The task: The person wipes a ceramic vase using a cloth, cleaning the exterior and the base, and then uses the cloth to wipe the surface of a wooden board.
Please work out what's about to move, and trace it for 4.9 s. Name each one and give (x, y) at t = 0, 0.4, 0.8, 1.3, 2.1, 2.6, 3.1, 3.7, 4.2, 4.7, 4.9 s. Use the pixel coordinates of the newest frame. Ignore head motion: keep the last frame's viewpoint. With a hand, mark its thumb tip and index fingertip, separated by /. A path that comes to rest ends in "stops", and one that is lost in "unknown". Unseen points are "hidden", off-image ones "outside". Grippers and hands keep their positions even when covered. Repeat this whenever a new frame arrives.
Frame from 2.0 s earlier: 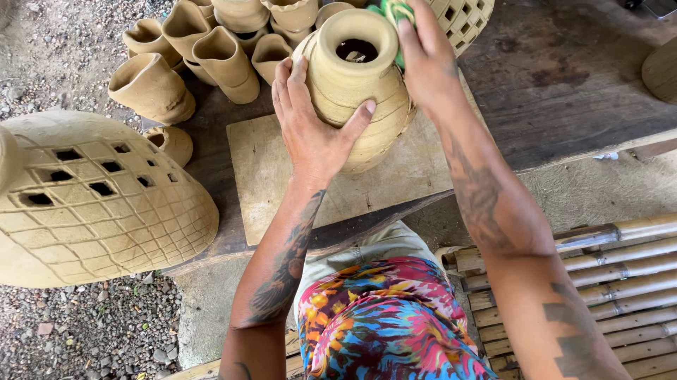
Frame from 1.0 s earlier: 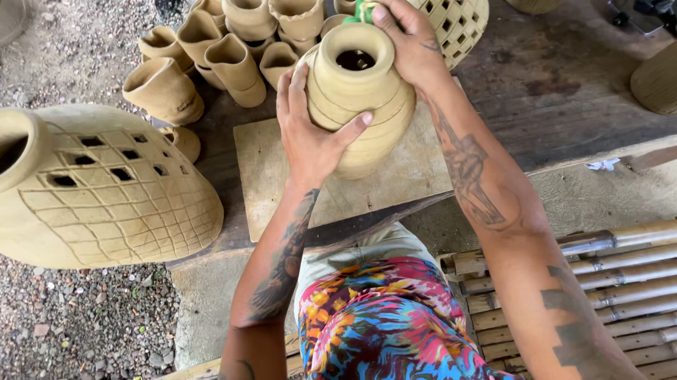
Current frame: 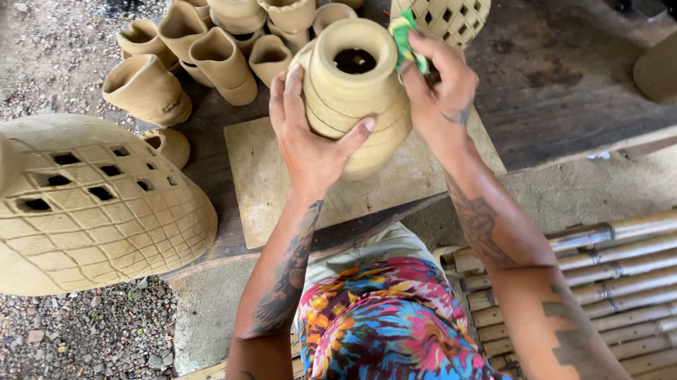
clay vase with diamond cutouts: (353, 101) (352, 104) (349, 103) (352, 102) (352, 90) (351, 91) (353, 85) (348, 91) stops
green and yellow cloth: (407, 42) (402, 96) (406, 80) (413, 52) (393, 7) (394, 27) (395, 11) (389, 23) (388, 22) (396, 63) (400, 69)
left hand: (371, 122)/(295, 68) (372, 123)/(297, 68) (371, 122)/(294, 73) (373, 136)/(299, 79) (367, 115)/(294, 45) (366, 117)/(294, 54) (372, 150)/(304, 77) (373, 134)/(295, 62) (346, 112)/(305, 32) (362, 114)/(293, 59) (362, 150)/(295, 55)
right hand: (408, 62)/(414, 38) (407, 85)/(410, 73) (406, 68)/(413, 61) (408, 46)/(406, 38) (387, 5)/outside (391, 23)/(393, 23) (388, 7)/(383, 4) (386, 22)/(388, 20) (384, 20)/(383, 14) (396, 62)/(395, 60) (401, 60)/(405, 58)

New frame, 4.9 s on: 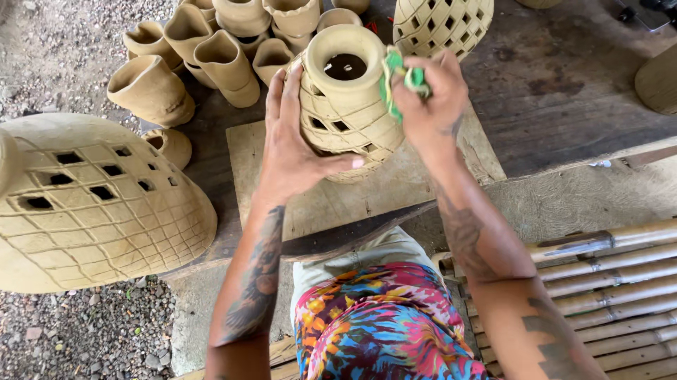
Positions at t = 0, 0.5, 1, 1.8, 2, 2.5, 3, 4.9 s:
green and yellow cloth: (401, 80) (397, 83) (404, 97) (408, 59) (410, 67) (406, 66) (369, 118) (342, 76)
left hand: (362, 161)/(295, 65) (372, 152)/(291, 72) (341, 196)/(293, 109) outside (353, 265)/(328, 220) (368, 142)/(299, 59) (366, 147)/(298, 61) unknown
right hand: (402, 71)/(406, 69) (392, 76)/(401, 73) (399, 95)/(405, 88) (401, 57)/(407, 51) (403, 62)/(409, 59) (399, 58)/(405, 64) (373, 102)/(387, 104) (354, 74)/(358, 63)

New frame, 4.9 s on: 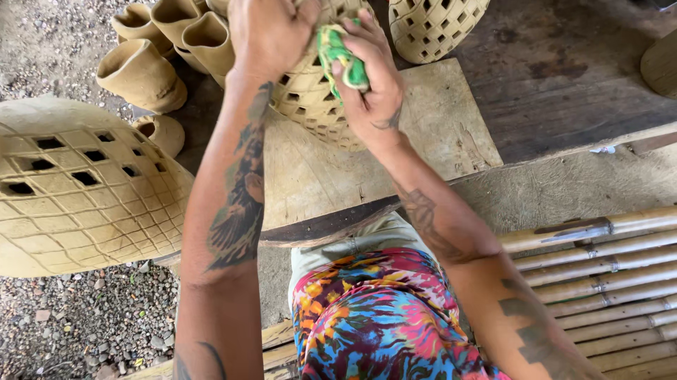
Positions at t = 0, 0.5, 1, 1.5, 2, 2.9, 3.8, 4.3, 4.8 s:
clay vase with diamond cutouts: hidden (309, 68) (316, 78) (320, 86) (312, 78) (322, 75) (345, 82) (354, 89) (344, 90)
green and yellow cloth: (341, 59) (366, 45) (356, 31) (354, 43) (375, 77) (391, 116) (402, 62) (412, 81) (398, 23)
right hand: (354, 57)/(357, 45) (368, 54)/(373, 33) (359, 34)/(362, 15) (367, 46)/(366, 32) (378, 82)/(378, 62) (393, 107)/(394, 86) (395, 60)/(401, 37) (410, 68)/(415, 44) (409, 25)/(404, 6)

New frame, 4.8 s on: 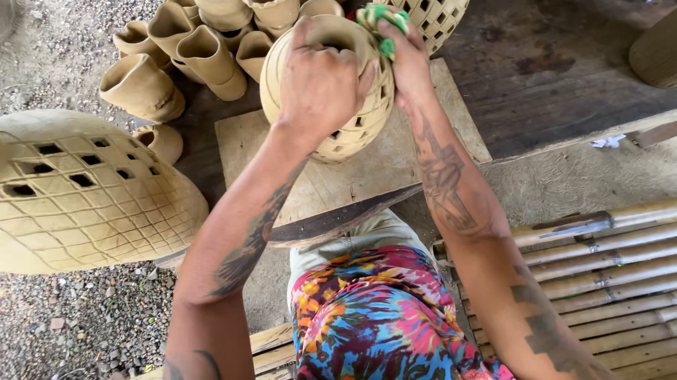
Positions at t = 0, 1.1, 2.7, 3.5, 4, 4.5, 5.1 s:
clay vase with diamond cutouts: (330, 90) (332, 70) (286, 62) (286, 63) (286, 63) (288, 69) (289, 79)
green and yellow cloth: (383, 23) (400, 51) (331, 72) (288, 108) (321, 75) (336, 83) (347, 73)
left hand: (377, 64)/(338, 84) (381, 16)/(358, 7) (265, 10)/(249, 45) unknown
right hand: (393, 25)/(388, 7) (401, 61)/(403, 46) (346, 81)/(357, 53) (299, 117)/(314, 80) (335, 86)/(349, 56) (347, 91)/(353, 67) (358, 87)/(360, 62)

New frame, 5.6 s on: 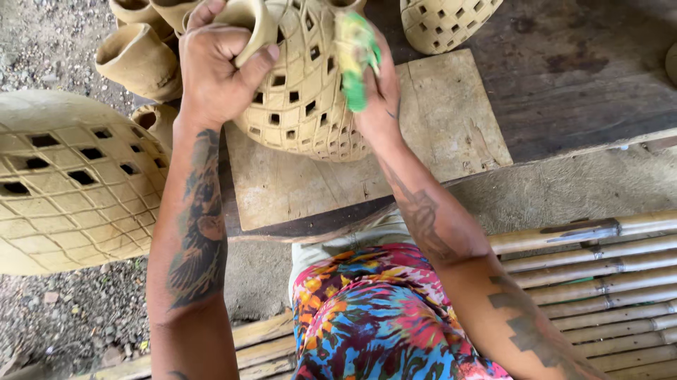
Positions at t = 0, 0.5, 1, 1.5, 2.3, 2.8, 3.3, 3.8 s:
clay vase with diamond cutouts: (298, 76) (299, 85) (298, 85) (302, 92) (312, 94) (301, 90) (288, 84) (293, 76)
green and yellow cloth: (357, 55) (342, 69) (338, 66) (367, 75) (378, 58) (364, 63) (376, 109) (360, 107)
left hand: (270, 45)/(251, 73) (288, 43)/(266, 75) (268, 43)/(255, 71) (274, 59)/(262, 82) (288, 77)/(269, 92) (270, 59)/(250, 83) (223, 31)/(220, 62) (247, 17)/(235, 46)
right hand: (369, 78)/(372, 47) (363, 77)/(364, 49) (363, 78)/(364, 43) (372, 83)/(368, 56) (381, 77)/(372, 56) (370, 73)/(368, 45) (373, 115)/(377, 97) (366, 112)/(381, 75)

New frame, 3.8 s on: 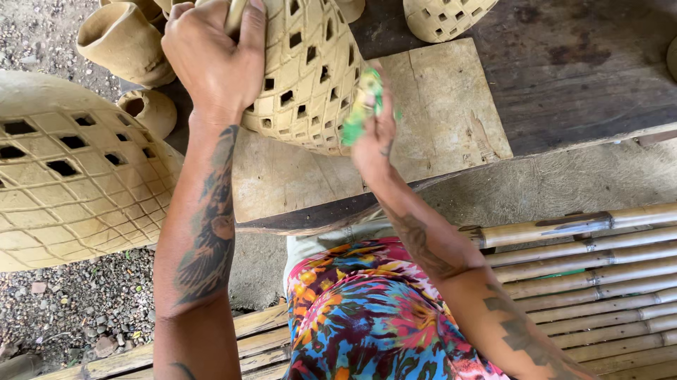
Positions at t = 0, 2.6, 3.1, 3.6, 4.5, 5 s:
clay vase with diamond cutouts: (296, 69) (319, 73) (317, 68) (309, 70) (295, 72) (308, 78)
green and yellow cloth: (364, 103) (389, 47) (385, 57) (367, 97) (387, 113) (398, 115)
left hand: (249, 2)/(235, 33) outside/(290, 14) outside/(299, 11) unknown
right hand: (371, 109)/(386, 70) (389, 69)/(400, 38) (390, 65)/(402, 32) (368, 101)/(383, 70) (376, 107)/(388, 89) (404, 104)/(394, 92)

